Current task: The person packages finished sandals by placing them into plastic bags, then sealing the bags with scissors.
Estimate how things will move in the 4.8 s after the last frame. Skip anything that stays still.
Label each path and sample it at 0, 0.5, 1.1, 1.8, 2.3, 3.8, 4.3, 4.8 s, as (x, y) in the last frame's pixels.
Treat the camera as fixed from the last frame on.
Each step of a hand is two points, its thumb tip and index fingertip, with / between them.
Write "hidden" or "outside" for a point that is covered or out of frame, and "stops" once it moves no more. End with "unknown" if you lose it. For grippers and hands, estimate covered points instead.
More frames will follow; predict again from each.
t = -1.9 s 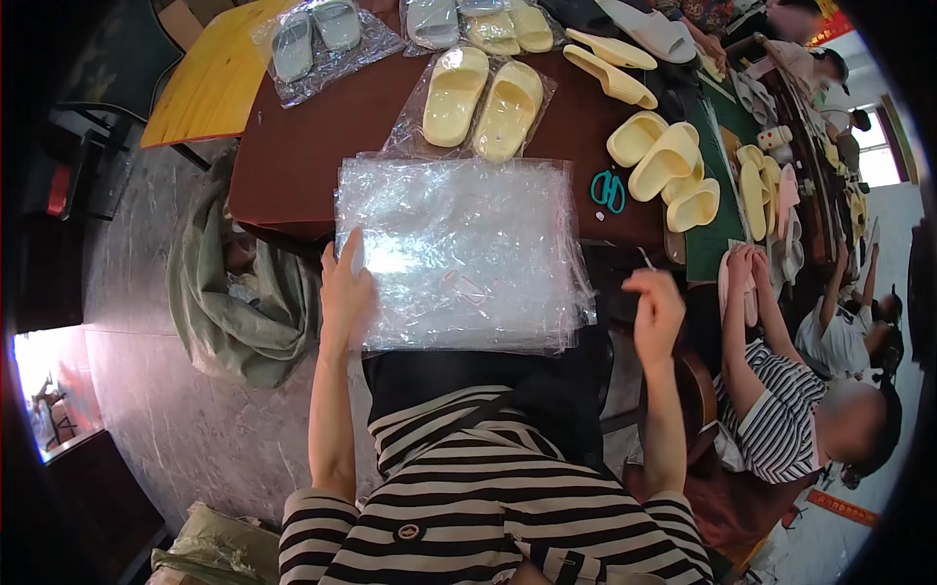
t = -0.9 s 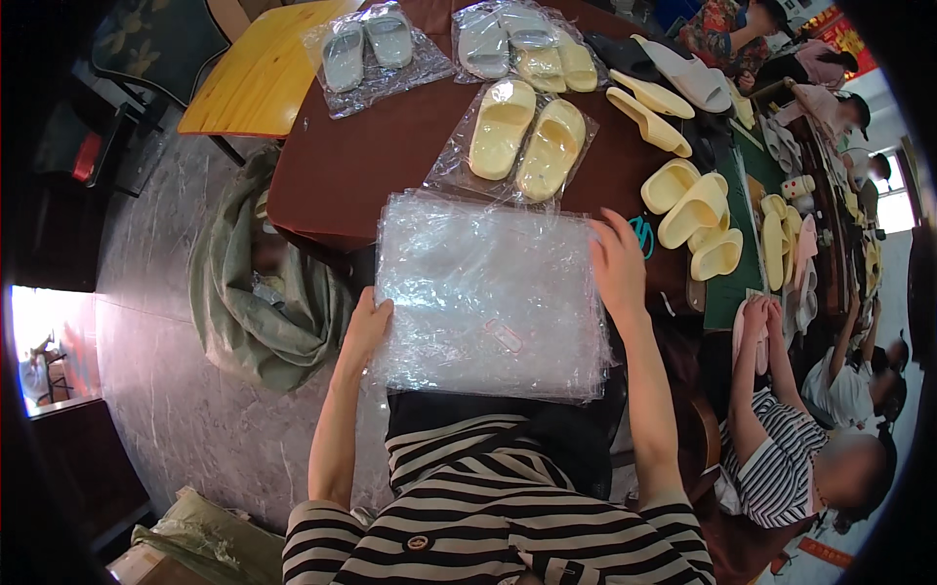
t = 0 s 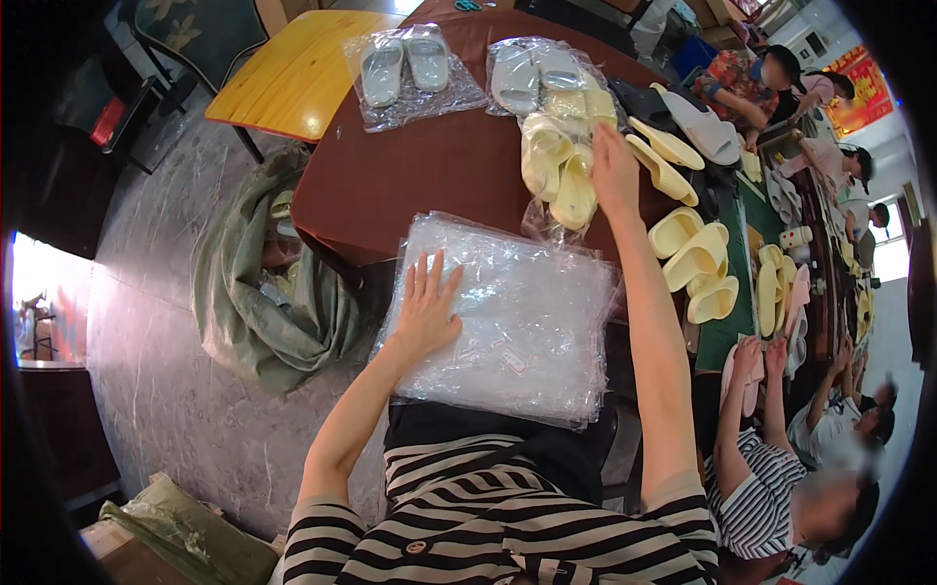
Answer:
pair of yellow sandals: (558, 173) (561, 186) (483, 309) (486, 310) (487, 310) (547, 325) (701, 323) (719, 274)
clear plastic sandal bag: (558, 183) (554, 176) (499, 314) (501, 313) (499, 313) (496, 315) (513, 317) (513, 317)
left hand: (454, 316)/(458, 267) (446, 283)/(441, 255) (417, 302)/(410, 280) (409, 333)/(412, 284) (413, 313)/(411, 274) (449, 301)/(442, 265) (442, 299)/(439, 263) (440, 297)/(443, 262)
right hand: (590, 140)/(591, 129) (739, 164)/(723, 117) (639, 346)/(617, 359) (547, 312)/(554, 299) (542, 342)/(548, 303) (594, 358)/(595, 339) (699, 371)/(711, 364) (666, 279)/(668, 268)

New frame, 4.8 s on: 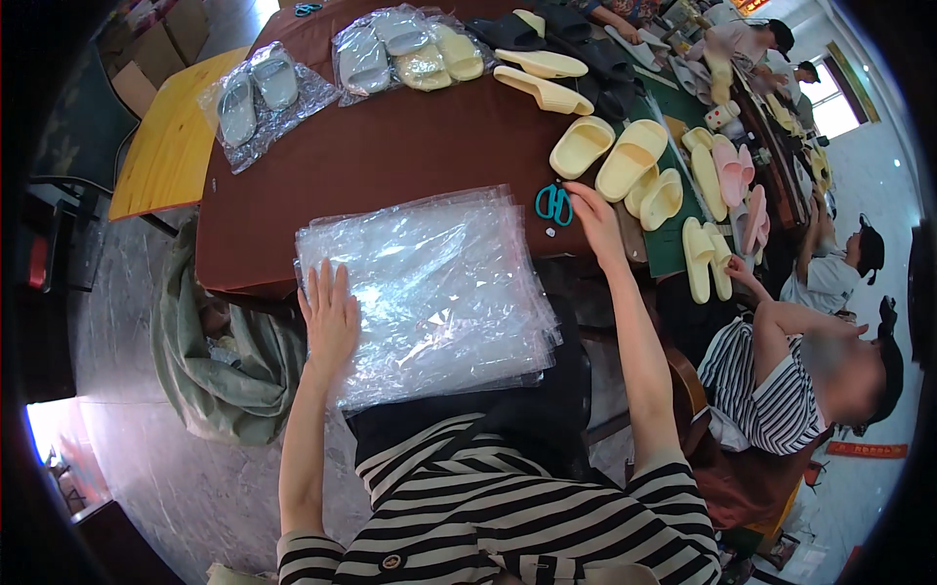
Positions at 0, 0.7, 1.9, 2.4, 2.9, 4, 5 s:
left hand: (352, 302)/(340, 268) (354, 301)/(339, 266) (372, 309)/(346, 267) (373, 309)/(348, 269) (359, 306)/(341, 270) (347, 290)/(334, 253) (317, 395)/(294, 380)
right hand: (576, 198)/(575, 185) (462, 206)/(464, 202) (478, 357)/(456, 325) (522, 362)/(512, 353) (458, 265)/(452, 251) (440, 210)/(441, 198) (450, 221)/(450, 208)

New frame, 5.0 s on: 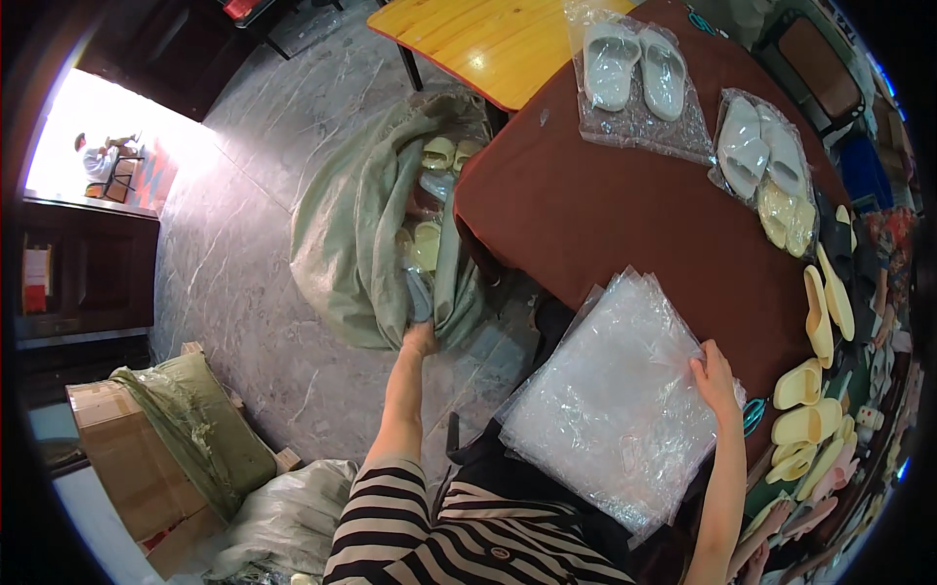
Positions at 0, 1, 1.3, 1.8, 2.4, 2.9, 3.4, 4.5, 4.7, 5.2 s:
green woven sack: (384, 227) (425, 282) (423, 283) (432, 288) stops
bunch of bagged yellow and gray sandals: hidden hidden hidden hidden hidden hidden hidden (341, 197) (318, 201) (454, 81)
left hand: (443, 349)/(433, 318) (500, 332)/(496, 322) (417, 323)/(440, 304) (374, 386)/(374, 384) (417, 328)/(436, 277) (421, 324)/(439, 283) (411, 323)/(422, 308) (289, 278)/(268, 258) (267, 282)/(245, 261) (305, 173)/(287, 109)

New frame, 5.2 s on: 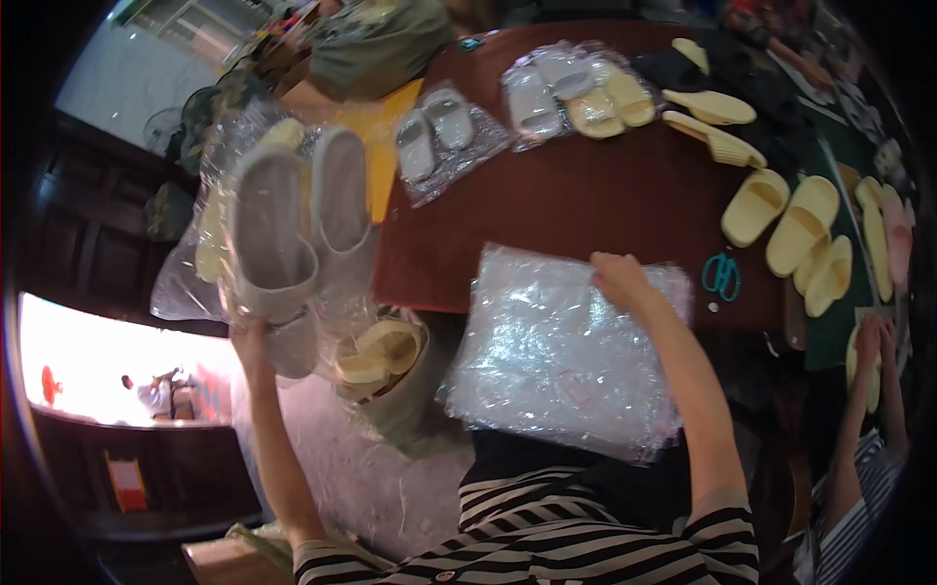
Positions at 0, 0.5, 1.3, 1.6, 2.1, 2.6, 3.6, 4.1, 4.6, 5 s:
stack of clear plastic bags: (568, 351) (566, 357) (574, 365) (582, 363) (592, 357) (589, 365) (578, 370) (577, 360) stops
green woven sack: (403, 398) (403, 398) (403, 398) (403, 398) (418, 361) (417, 368) (420, 365) (412, 369) (403, 413) (417, 408)
bunch of bagged yellow and gray sandals: (300, 241) (517, 90) (592, 174) (578, 179) (574, 188) stops
left hand: (264, 312)/(247, 291) (466, 61)/(462, 66) (526, 271)/(536, 246) (502, 253)/(495, 225) (431, 417)/(407, 418) (425, 354)/(416, 356) (363, 366)/(350, 357) (371, 411)/(365, 413) (322, 453)/(338, 443) (340, 448)/(359, 439)
right hand: (597, 278)/(600, 270) (594, 277)/(598, 269) (596, 280)/(601, 269) (606, 278)/(610, 266) (619, 273)/(623, 259) (617, 277)/(624, 263) (615, 281)/(622, 268) (611, 278)/(615, 264) stops

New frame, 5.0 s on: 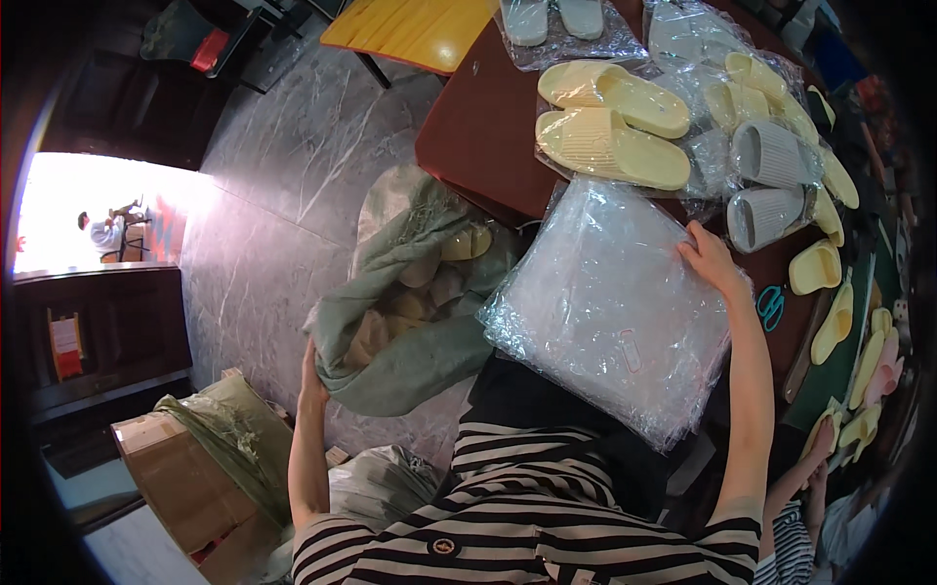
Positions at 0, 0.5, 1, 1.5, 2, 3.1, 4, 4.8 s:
stack of clear plastic bags: (612, 310) (608, 309) (621, 314) (620, 315) (614, 316) (615, 313) (611, 312) (636, 331)
green woven sack: (407, 300) (400, 293) (430, 286) (414, 280) stops
bunch of bagged yellow and pale gray sandals: hidden hidden hidden (427, 221) (418, 233) (359, 219) (685, 109) (689, 98)
left hand: (311, 335)/(335, 326) (299, 351)/(291, 355) (389, 263)/(392, 251) (446, 242)/(422, 203) (476, 231)/(444, 199) (331, 239)/(327, 229) (632, 147)/(684, 114) (419, 284)/(417, 272)
right hand: (681, 247)/(688, 233) (673, 244)/(680, 231) (686, 253)/(696, 240) (688, 253)/(698, 241) (687, 257)/(697, 248) (674, 250)/(683, 239) (670, 247)/(678, 237) (701, 258)/(710, 250)

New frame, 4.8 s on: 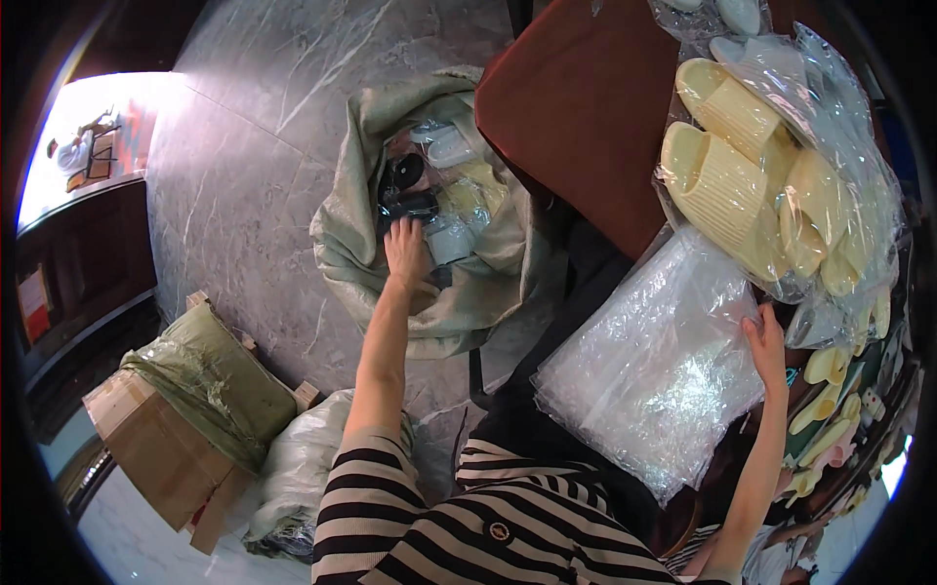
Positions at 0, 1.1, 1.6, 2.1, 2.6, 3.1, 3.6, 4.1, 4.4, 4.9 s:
stack of clear plastic bags: (659, 366) (650, 426) (658, 424) (646, 373) (646, 345) (644, 336) (639, 338) (637, 334) (637, 338) (657, 361)
bagged black sandals: (406, 190) (401, 210) (405, 219) (390, 226) (347, 198) hidden (876, 330) (873, 320) stops
bagged gray sandals: (449, 238) (449, 238) (459, 249) (432, 259) (483, 300) hidden (851, 390) (861, 354) (851, 331) (865, 357)
left hand: (418, 242)/(417, 227) (446, 235)/(439, 210) (459, 251)/(454, 216) (415, 269)/(418, 260) (338, 245)/(338, 232) unknown
right hand: (747, 323)/(755, 314) (755, 366)/(763, 351) (755, 367)/(763, 354) (740, 327)/(749, 315) (728, 305)/(738, 295) (723, 292)/(731, 283) (723, 289)/(734, 279) (720, 289)/(732, 274) (716, 294)/(733, 281) (718, 327)/(728, 312)

